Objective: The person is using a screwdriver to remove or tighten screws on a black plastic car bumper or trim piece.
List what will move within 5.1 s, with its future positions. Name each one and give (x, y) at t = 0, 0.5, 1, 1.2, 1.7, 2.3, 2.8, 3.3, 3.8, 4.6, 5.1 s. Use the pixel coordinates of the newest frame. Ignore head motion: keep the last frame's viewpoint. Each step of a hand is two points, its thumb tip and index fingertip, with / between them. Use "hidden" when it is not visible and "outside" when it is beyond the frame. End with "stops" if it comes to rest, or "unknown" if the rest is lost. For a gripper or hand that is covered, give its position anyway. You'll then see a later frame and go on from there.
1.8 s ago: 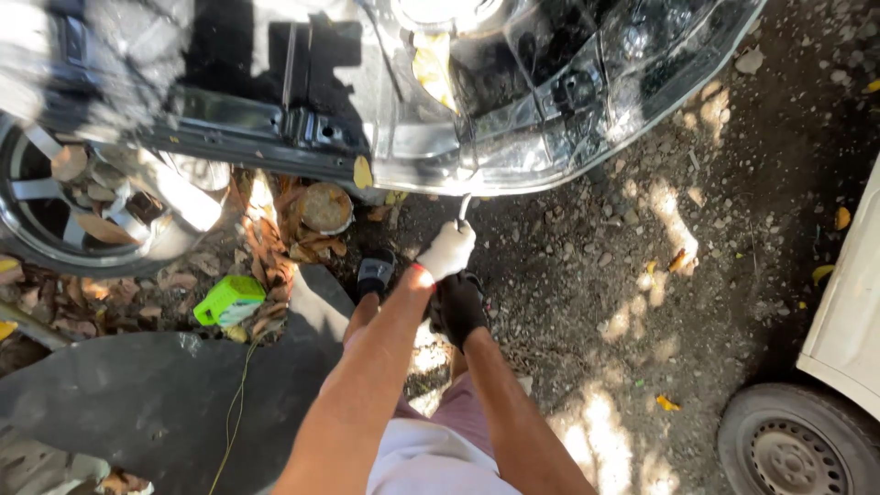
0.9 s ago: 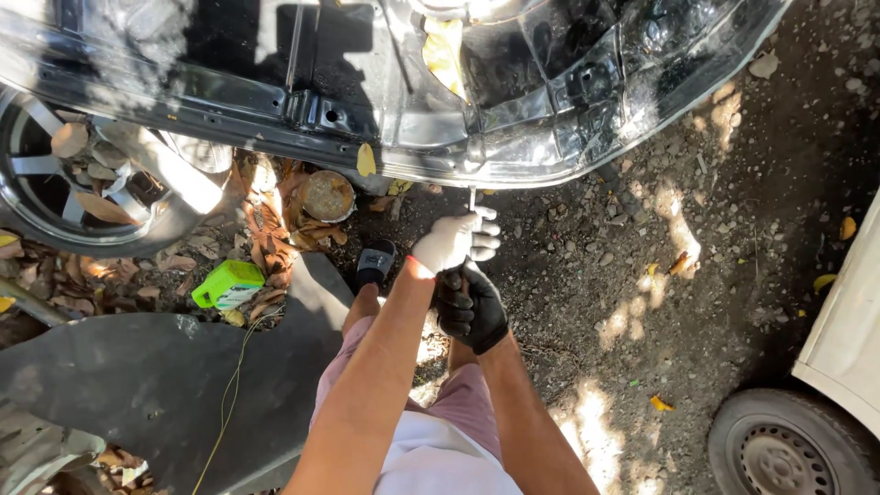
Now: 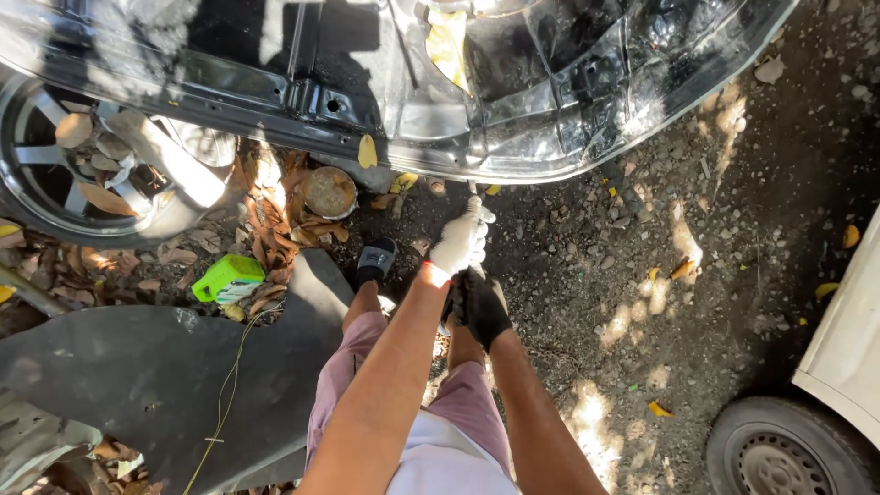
long flat screwdriver: (466, 250) (465, 253) (465, 252) (465, 253) (462, 255) (461, 251) (467, 258) (462, 251) (464, 251) (485, 245) (482, 242)
left hand: (471, 200)/(483, 231) (471, 200)/(479, 225) (476, 201)/(481, 226) (474, 199)/(480, 223) (473, 203)/(481, 227) (476, 205)/(480, 231) (484, 217)/(485, 245) (477, 200)/(484, 227) (473, 197)/(484, 228) (481, 201)/(494, 220) (491, 225)/(503, 231)
right hand: (470, 268)/(458, 284) (469, 264)/(453, 277) (461, 261)/(451, 277) (466, 261)/(451, 278) (461, 268)/(451, 288) (458, 262)/(450, 283) (468, 276)/(460, 293) (457, 269)/(452, 282) (468, 260)/(454, 273) (482, 253)/(484, 285) (490, 242)/(496, 271)

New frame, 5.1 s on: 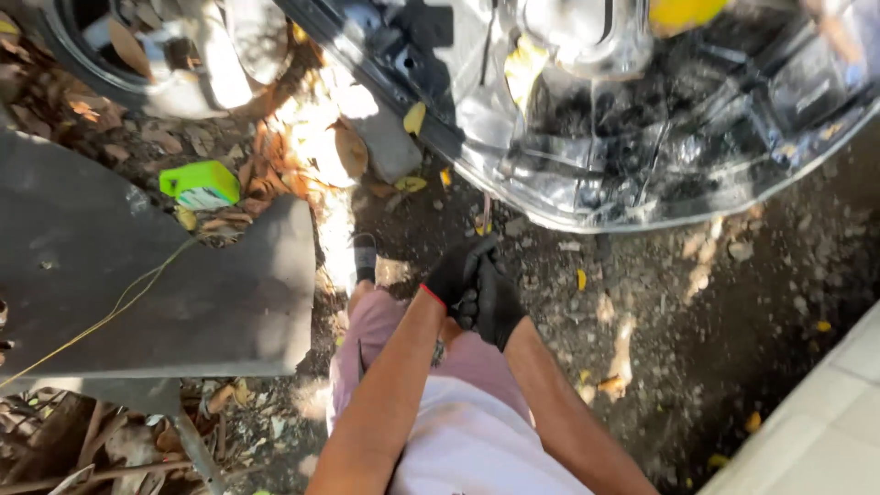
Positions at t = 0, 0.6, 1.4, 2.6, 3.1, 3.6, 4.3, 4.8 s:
long flat screwdriver: (478, 253) (475, 258) (480, 254) (474, 248) (476, 252) (469, 246) (450, 248) (442, 255)
left hand: (492, 244)/(499, 254) (488, 240)/(492, 264) (491, 240)/(490, 254) (478, 238)/(483, 255) (487, 248)/(482, 252) (472, 233)/(478, 253) (429, 298)/(422, 293) (420, 290)/(414, 290)
right hand: (485, 255)/(480, 282) (484, 256)/(474, 287) (483, 258)/(460, 265) (475, 248)/(458, 272) (474, 257)/(451, 264) (467, 247)/(451, 262) (429, 258)/(442, 278) (415, 284)/(414, 279)

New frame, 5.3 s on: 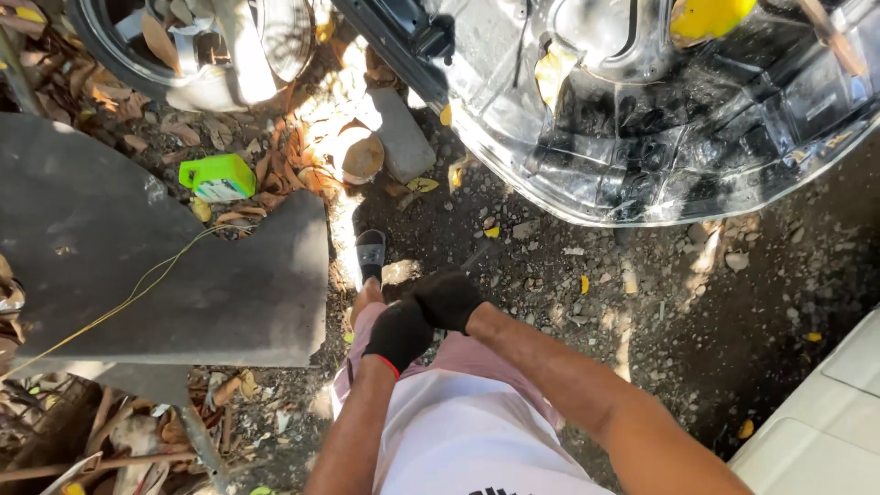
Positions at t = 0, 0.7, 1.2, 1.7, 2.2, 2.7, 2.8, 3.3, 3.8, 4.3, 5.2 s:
long flat screwdriver: (450, 282) (469, 230) (468, 234) (463, 228) (461, 222) (460, 231) (459, 232) (451, 236) (471, 234) stops
left hand: (422, 309)/(420, 312) (445, 270)/(439, 261) (440, 273)/(433, 267) (431, 259)/(424, 255) (429, 257)/(427, 257) (436, 267)/(422, 257) (433, 266)/(421, 257) (440, 281)/(431, 272) (443, 278)/(439, 267) (436, 267)/(424, 257) (438, 257)/(434, 255)
right hand: (416, 301)/(421, 301) (441, 259)/(442, 254) (439, 262)/(441, 258) (436, 251)/(440, 251) (433, 246)/(441, 243) (429, 252)/(433, 251) (428, 252)/(431, 250) (430, 268)/(434, 266) (442, 262)/(447, 258) (429, 251)/(435, 251) (432, 250)/(428, 242)

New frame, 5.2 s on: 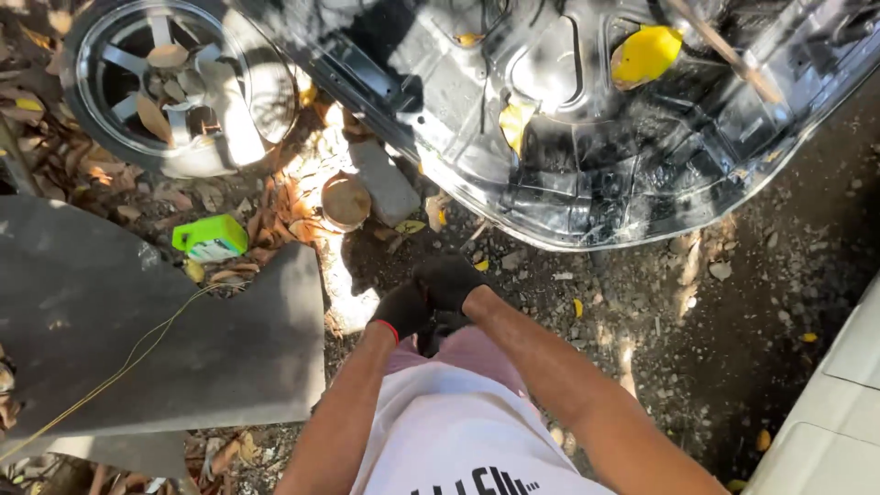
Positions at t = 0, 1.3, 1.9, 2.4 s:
left hand: (429, 294)/(425, 292) (414, 282)/(410, 285) (431, 301)/(426, 301) (434, 304)/(429, 297)

